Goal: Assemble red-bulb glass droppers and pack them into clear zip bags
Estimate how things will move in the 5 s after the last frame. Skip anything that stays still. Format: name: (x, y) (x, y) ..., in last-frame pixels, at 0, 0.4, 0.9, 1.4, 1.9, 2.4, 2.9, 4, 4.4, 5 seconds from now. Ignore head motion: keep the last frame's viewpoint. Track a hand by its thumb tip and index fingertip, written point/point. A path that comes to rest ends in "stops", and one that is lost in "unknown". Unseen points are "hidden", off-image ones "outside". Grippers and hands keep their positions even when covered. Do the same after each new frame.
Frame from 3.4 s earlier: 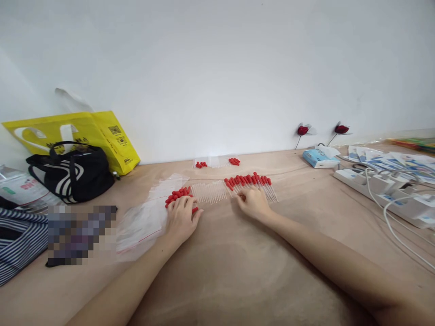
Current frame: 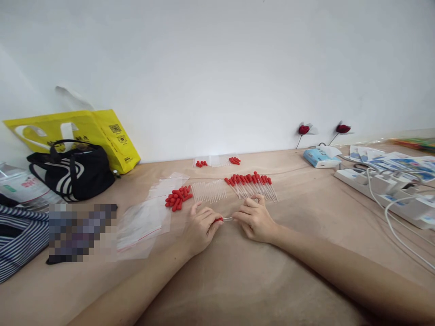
red rubber bulb: (219, 219) (219, 221) (216, 216) (234, 178) hidden hidden hidden hidden hidden hidden
clear glass dropper tube: (228, 219) (228, 220) (225, 217) (236, 188) hidden hidden hidden hidden hidden hidden
red rubber bulb: hidden hidden hidden hidden hidden (182, 198) (205, 204) (218, 228) (216, 220) (213, 210)
left hand: (221, 220)/(222, 223) (222, 222)/(224, 224) (218, 216)/(219, 217) (204, 210)/(204, 201) (192, 204)/(189, 198) (187, 199)/(184, 199) (199, 205)/(199, 206) (219, 228)/(223, 230) (218, 229)/(219, 229) (212, 213)/(212, 213)
right hand: (238, 219)/(234, 221) (234, 219)/(234, 223) (231, 219)/(230, 219) (235, 187)/(235, 185) (236, 186)/(238, 184) (229, 188)/(231, 191) (225, 189)/(229, 192) (248, 211)/(251, 212) (244, 213)/(247, 209) (241, 208)/(242, 211)

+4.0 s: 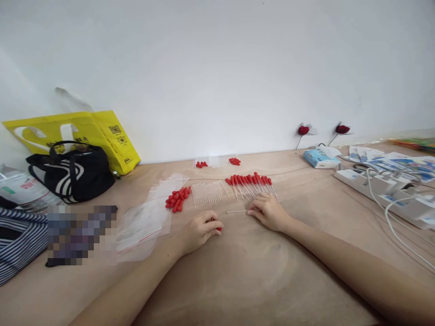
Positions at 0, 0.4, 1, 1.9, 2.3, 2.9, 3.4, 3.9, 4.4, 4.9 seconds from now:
red rubber bulb: (219, 229) (216, 221) (213, 211) (217, 219) (220, 222) (217, 217) (228, 182) hidden hidden hidden
clear glass dropper tube: (237, 212) (235, 211) (234, 209) (227, 218) (229, 221) (228, 218) (231, 191) hidden hidden hidden
left hand: (220, 229)/(224, 231) (219, 230)/(219, 230) (213, 214)/(213, 214) (219, 217)/(220, 221) (223, 222)/(223, 226) (220, 217)/(221, 218) (204, 209)/(199, 194) (189, 201)/(184, 195) (182, 197)/(179, 194) (180, 194)/(180, 192)
right hand: (248, 212)/(251, 213) (245, 214)/(248, 210) (242, 209)/(243, 212) (238, 219)/(233, 221) (236, 220)/(234, 222) (234, 222)/(233, 221) (231, 190)/(231, 189) (225, 190)/(228, 192) (227, 190)/(227, 192) (238, 208)/(240, 208)

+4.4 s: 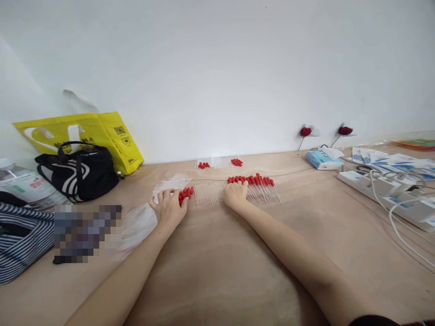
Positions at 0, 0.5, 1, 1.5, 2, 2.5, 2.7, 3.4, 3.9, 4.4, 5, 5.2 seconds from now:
red rubber bulb: hidden (180, 197) (214, 214) (215, 214) (217, 210) (217, 214) (218, 217) (221, 221) (216, 212) (231, 183) hidden hidden
clear glass dropper tube: hidden (229, 208) (233, 215) (232, 212) (228, 209) (228, 214) (229, 216) (231, 220) (229, 215) (235, 191) hidden hidden
left hand: (185, 197)/(182, 194) (183, 194)/(183, 191) (212, 215)/(213, 214) (217, 214)/(219, 215) (217, 213)/(221, 210) (218, 216)/(220, 217) (220, 217)/(222, 220) (224, 223)/(225, 225) (218, 214)/(218, 208) (191, 203)/(186, 197) (180, 196)/(177, 194) (174, 196)/(177, 195)
right hand: (229, 191)/(229, 193) (241, 209)/(242, 209) (243, 216)/(245, 209) (241, 211)/(244, 212) (240, 211)/(234, 209) (238, 217)/(231, 216) (243, 216)/(233, 216) (237, 219)/(237, 225) (238, 215)/(236, 217) (237, 190)/(236, 188) (225, 191)/(227, 193) (225, 191)/(227, 193)

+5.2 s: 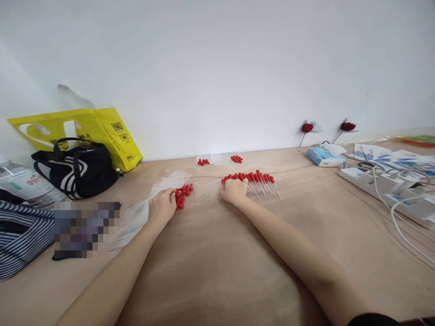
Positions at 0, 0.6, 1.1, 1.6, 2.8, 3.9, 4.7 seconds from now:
red rubber bulb: (175, 193) (210, 209) (217, 213) (218, 210) (221, 216) (222, 214) (239, 177)
clear glass dropper tube: hidden hidden (240, 207) (235, 206) (229, 215) (228, 214) (242, 185)
left hand: (173, 193)/(176, 192) (206, 211)/(210, 207) (218, 216)/(220, 212) (218, 212)/(220, 212) (223, 217)/(225, 220) (221, 214)/(226, 212) (191, 198)/(185, 192)
right hand: (224, 188)/(227, 190) (231, 192)/(231, 192) (248, 209)/(251, 207) (243, 206)/(242, 208) (241, 214)/(233, 217) (235, 215)/(230, 213) (241, 184)/(241, 184)

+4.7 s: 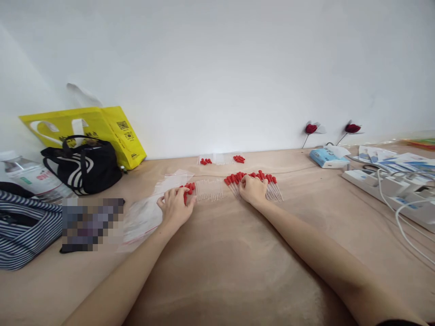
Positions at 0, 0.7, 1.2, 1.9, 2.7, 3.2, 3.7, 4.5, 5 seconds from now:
red rubber bulb: hidden hidden (197, 188) (220, 215) (220, 209) (219, 211) (221, 214) (221, 213) (220, 204)
left hand: (193, 196)/(188, 191) (194, 189)/(187, 192) (197, 192)/(195, 192) (219, 217)/(223, 213) (217, 211)/(222, 210) (220, 212)/(222, 214) (222, 215)/(224, 219) (224, 213)/(224, 216) (220, 209)/(222, 202)
right hand: (243, 183)/(243, 184) (224, 187)/(227, 189) (229, 190)/(230, 189) (243, 214)/(241, 210) (241, 209)/(236, 209) (240, 216)/(233, 215) (244, 214)/(236, 215) (236, 215)/(234, 215) (235, 208)/(234, 209)

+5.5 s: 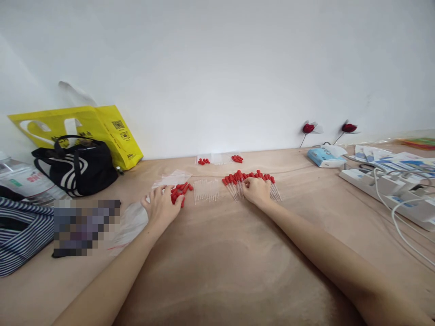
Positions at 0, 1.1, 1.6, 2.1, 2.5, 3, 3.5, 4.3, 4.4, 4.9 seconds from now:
red rubber bulb: hidden (174, 196) (217, 206) (221, 215) (222, 211) (220, 208) (220, 214) (221, 212) (222, 205) (236, 176)
clear glass dropper tube: hidden hidden (231, 201) (236, 211) (235, 207) (231, 210) (230, 214) (229, 213) (235, 206) (240, 184)
left hand: (181, 195)/(175, 189) (182, 192)/(179, 194) (214, 210)/(218, 204) (223, 217)/(225, 212) (223, 213)/(225, 213) (222, 210)/(223, 212) (223, 215)/(224, 218) (222, 213)/(222, 212) (217, 209)/(216, 201) (201, 202)/(200, 196)
right hand: (245, 183)/(245, 186) (218, 188)/(222, 190) (239, 202)/(240, 204) (243, 212)/(242, 212) (244, 208)/(245, 211) (238, 215)/(236, 216) (240, 215)/(236, 217) (236, 214)/(235, 215) (239, 206)/(238, 208) (238, 183)/(237, 182)

